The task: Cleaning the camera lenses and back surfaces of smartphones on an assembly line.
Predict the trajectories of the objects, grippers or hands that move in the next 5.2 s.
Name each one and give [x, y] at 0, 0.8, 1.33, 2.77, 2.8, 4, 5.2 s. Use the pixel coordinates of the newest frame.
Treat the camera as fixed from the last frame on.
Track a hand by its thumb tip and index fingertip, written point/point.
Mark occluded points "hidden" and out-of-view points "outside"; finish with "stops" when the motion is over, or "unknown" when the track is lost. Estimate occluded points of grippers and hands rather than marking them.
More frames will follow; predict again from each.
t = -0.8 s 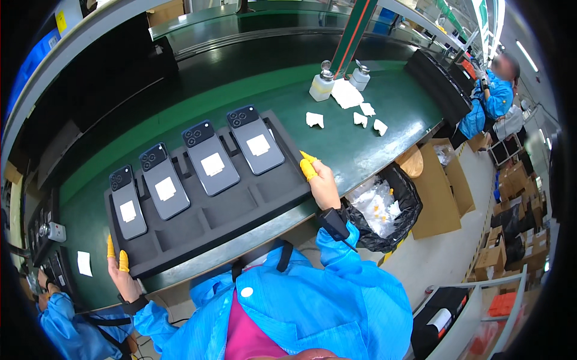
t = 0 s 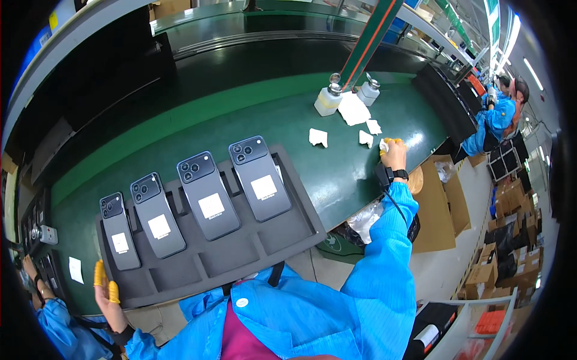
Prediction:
small white cleaning wipe: [383, 146] [345, 133] hidden [215, 146] [215, 146] [221, 156] [166, 170]
left hand: [109, 282]/[98, 265] [72, 283]/[61, 251] [92, 273]/[84, 240] [266, 242]/[267, 208] [266, 242]/[267, 209] [269, 245]/[267, 208] [220, 251]/[227, 219]
right hand: [384, 149]/[386, 141] [362, 136]/[351, 125] [352, 88]/[352, 84] [257, 161]/[240, 151] [257, 161]/[240, 151] [265, 175]/[249, 165] [213, 180]/[201, 175]

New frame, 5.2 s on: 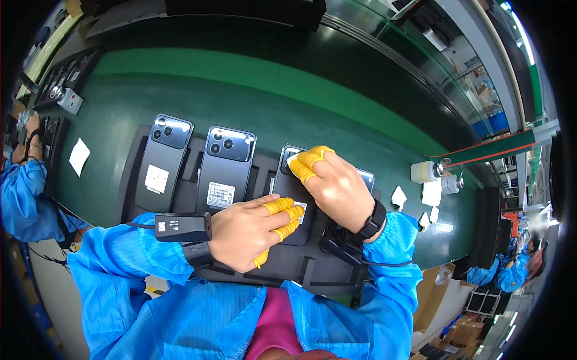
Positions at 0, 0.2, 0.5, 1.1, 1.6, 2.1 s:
small white cleaning wipe: [293, 160] [286, 149] [305, 168] [301, 164] [295, 175] [289, 167]
left hand: [264, 248]/[294, 225] [262, 249]/[295, 224] [264, 246]/[296, 223] [263, 248]/[287, 226] [266, 248]/[278, 231] [254, 244]/[277, 220]
right hand: [307, 182]/[299, 169] [303, 174]/[289, 154] [319, 190]/[310, 173] [316, 190]/[311, 180] [311, 202]/[307, 190] [310, 189]/[301, 174]

